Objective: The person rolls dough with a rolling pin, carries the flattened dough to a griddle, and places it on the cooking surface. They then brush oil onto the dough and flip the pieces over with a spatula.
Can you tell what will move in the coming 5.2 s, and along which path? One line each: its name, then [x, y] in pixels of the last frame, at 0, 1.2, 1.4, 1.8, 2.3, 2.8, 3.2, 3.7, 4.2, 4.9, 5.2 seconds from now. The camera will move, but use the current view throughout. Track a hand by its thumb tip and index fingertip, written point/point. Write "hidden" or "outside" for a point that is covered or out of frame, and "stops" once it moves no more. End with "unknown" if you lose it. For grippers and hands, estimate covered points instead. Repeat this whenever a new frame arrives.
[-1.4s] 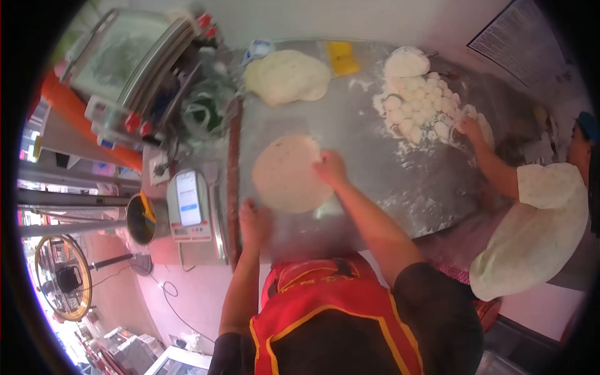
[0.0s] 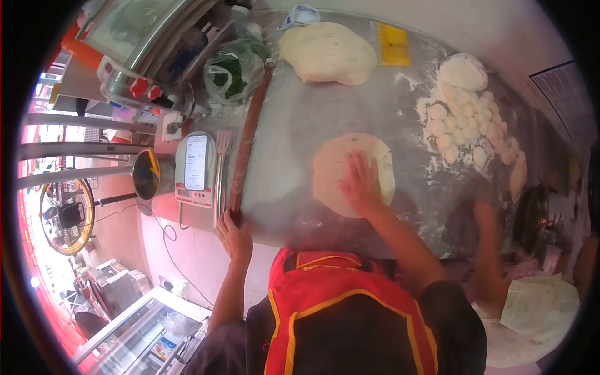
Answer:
long wooden rolling pin: [247, 141] [333, 197] [310, 168] [345, 208] [346, 197] [356, 189] [348, 196] [388, 191] [288, 194] [258, 159] [258, 159]
flat round dough sheet: [353, 174] [351, 172] [351, 172] [351, 172] [351, 172] [351, 172] [351, 172] [351, 172] [351, 172] [352, 171] [289, 177]
left hand: [243, 222]/[230, 211] [270, 238]/[254, 221] [230, 189]/[214, 174] [273, 253]/[269, 239] [339, 193]/[336, 169] [366, 169]/[367, 144] [344, 189]/[344, 167] [403, 190]/[408, 172] [267, 238]/[256, 236] [322, 178]/[323, 169] [313, 179]/[316, 177]
right hand: [345, 179]/[353, 154] [356, 173]/[356, 153] [314, 116]/[315, 93] [371, 207]/[367, 187] [388, 253]/[396, 240] [395, 261]/[401, 247] [381, 272]/[388, 259] [397, 268]/[405, 263] [396, 189]/[410, 176] [377, 169]/[382, 167] [295, 218]/[290, 212]

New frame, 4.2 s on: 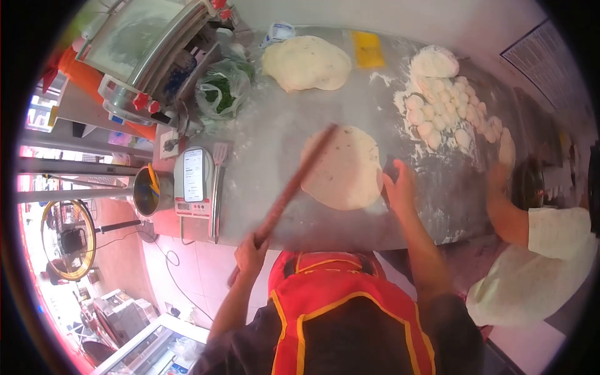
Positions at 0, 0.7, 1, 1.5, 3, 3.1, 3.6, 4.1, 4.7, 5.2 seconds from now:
long wooden rolling pin: [284, 200] [252, 168] stops
flat round dough sheet: [342, 168] [341, 168] [281, 175] [320, 62] hidden hidden hidden hidden hidden hidden
flat round dough sheet: hidden hidden hidden hidden [337, 47] [349, 56] [380, 91] [348, 141] [253, 264] [194, 277]
left hand: [267, 240]/[256, 240] [313, 176]/[313, 169] [304, 174]/[306, 173] [292, 54]/[276, 47] [345, 51]/[343, 47] [378, 65]/[374, 59] [326, 66]/[346, 70] [290, 170]/[315, 148] [216, 256]/[222, 245] [148, 208]/[153, 208]
right hand: [384, 176]/[395, 162] [364, 163]/[369, 161] [290, 208]/[284, 203] [358, 64]/[364, 62] [341, 47]/[338, 46] [346, 57]/[342, 56] [377, 102]/[374, 99] [333, 142]/[328, 135] [239, 260]/[238, 253] [184, 268]/[183, 263]

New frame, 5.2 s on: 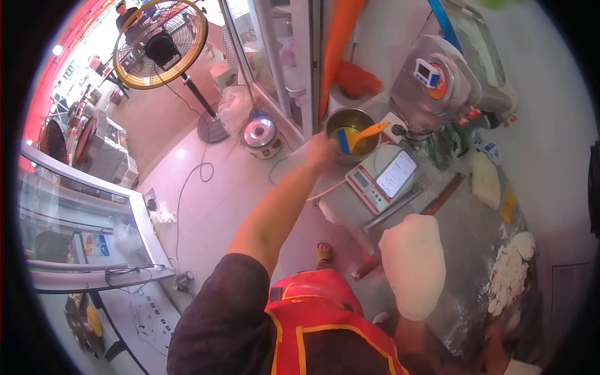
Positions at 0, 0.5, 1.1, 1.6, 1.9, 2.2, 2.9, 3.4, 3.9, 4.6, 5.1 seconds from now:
metal oil pot: [352, 134] [239, 126] [102, 158] [86, 137] [88, 118] [93, 107] [92, 109] stops
orange and blue oil brush: [360, 135] [245, 124] [102, 155] [88, 133] [89, 115] [94, 105] [93, 108] [92, 110] [83, 115] stops
flat round dough sheet: [413, 265] [260, 168] [104, 136] [92, 107] [93, 95] [99, 84] [97, 80] [94, 83] [82, 113] hidden hidden
left hand: [333, 140]/[330, 145] [218, 138]/[222, 145] [99, 172]/[101, 176] [83, 148]/[84, 149] [86, 127]/[87, 128] [91, 115]/[92, 116] [93, 113]/[94, 113] [93, 112]/[95, 112] [90, 110]/[92, 110] [83, 129]/[84, 129] [79, 143]/[78, 145]
right hand: [406, 249]/[407, 244] [246, 155]/[246, 153] [102, 139]/[102, 138] [91, 110]/[90, 109] [92, 98]/[92, 97] [97, 87]/[97, 86] [96, 83]/[95, 82] [93, 86]/[92, 87] [81, 115]/[80, 116] [78, 149]/[76, 152] [79, 142]/[79, 144]

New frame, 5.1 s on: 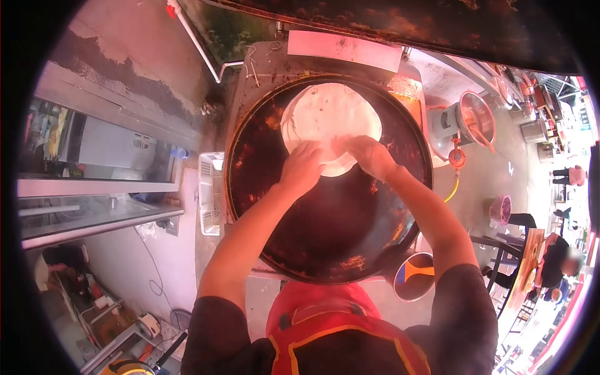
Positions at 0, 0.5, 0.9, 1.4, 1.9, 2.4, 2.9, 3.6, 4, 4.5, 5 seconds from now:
flat round dough sheet: [332, 129] [329, 118] [280, 193] [279, 204] stops
flat round dough sheet: hidden hidden [328, 132] [330, 132] [331, 130] [329, 125] [344, 171] [355, 229] stops
flat round dough sheet: hidden hidden hidden hidden hidden hidden [324, 124] [324, 132] [321, 132] [256, 206] [252, 223]
flat round dough sheet: hidden hidden hidden hidden hidden hidden hidden hidden hidden [323, 128] [313, 123]
left hand: [321, 163]/[323, 151] [323, 123]/[325, 122] [244, 217]/[250, 215] [322, 177]/[323, 167] [331, 154]/[328, 153] [330, 138]/[326, 133] [331, 206]/[338, 203] [336, 207]/[340, 199] [312, 152]/[315, 148] [262, 186]/[262, 179] [264, 196]/[264, 188]
right hand: [353, 152]/[348, 145] [361, 134]/[355, 125] [289, 231]/[277, 225] [362, 160]/[358, 152] [359, 157]/[352, 144] [352, 139]/[346, 128] [384, 202]/[375, 198] [353, 119]/[359, 108] [346, 111]/[350, 107] [316, 142]/[320, 116] [294, 128]/[308, 105]

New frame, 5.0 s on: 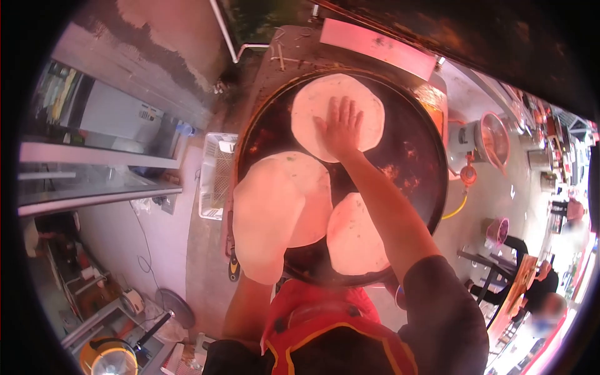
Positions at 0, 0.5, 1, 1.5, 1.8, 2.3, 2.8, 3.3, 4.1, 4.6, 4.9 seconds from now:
flat round dough sheet: [268, 218] [408, 161] [416, 171] [416, 170] [412, 170] [411, 162] stops
left hand: [285, 190]/[286, 180] [423, 162]/[421, 139] [400, 178]/[403, 152] [396, 158]/[395, 139] [390, 149]/[385, 142] [394, 132]/[390, 124] [403, 192]/[402, 161] [329, 121]/[315, 96] [312, 216]/[304, 190] [352, 254]/[351, 222] [351, 248]/[345, 217]
right hand: [318, 120]/[336, 98] [463, 180]/[468, 164] [413, 165]/[424, 145] [418, 156]/[426, 139] [429, 140]/[428, 133] [426, 134]/[428, 126] [406, 172]/[418, 151] [343, 120]/[358, 99] [359, 200]/[363, 175] [365, 227]/[384, 210] [369, 228]/[387, 210]

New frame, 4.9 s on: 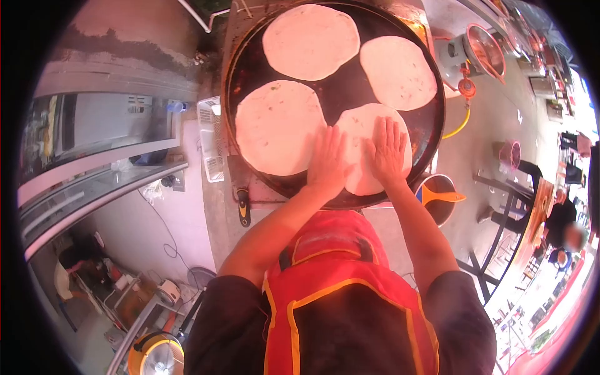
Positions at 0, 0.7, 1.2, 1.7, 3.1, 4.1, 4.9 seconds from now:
metal oil pot: [435, 201] [435, 201] [435, 201] [435, 201] [435, 201] [435, 201] [450, 212]
orange and blue oil brush: [439, 196] [439, 196] [439, 196] [439, 196] [439, 196] [439, 196] [452, 211]
flat round dough sheet: [280, 128] [278, 124] [283, 122] [283, 123] [285, 125] [293, 128] [293, 128]
flat round dough sheet: [369, 149] [369, 149] [369, 150] [375, 147] [375, 151] [404, 162] [393, 162]
left hand: [353, 162]/[340, 131] [287, 108]/[267, 91] [289, 110]/[270, 91] [281, 105]/[262, 89] [337, 141]/[335, 114] [423, 178]/[411, 174] [430, 212]/[419, 212]
right hand: [369, 141]/[383, 119] [294, 118]/[295, 92] [356, 133]/[366, 110] [291, 135]/[292, 109] [371, 143]/[387, 124] [469, 211]/[472, 198] [458, 222]/[461, 213]

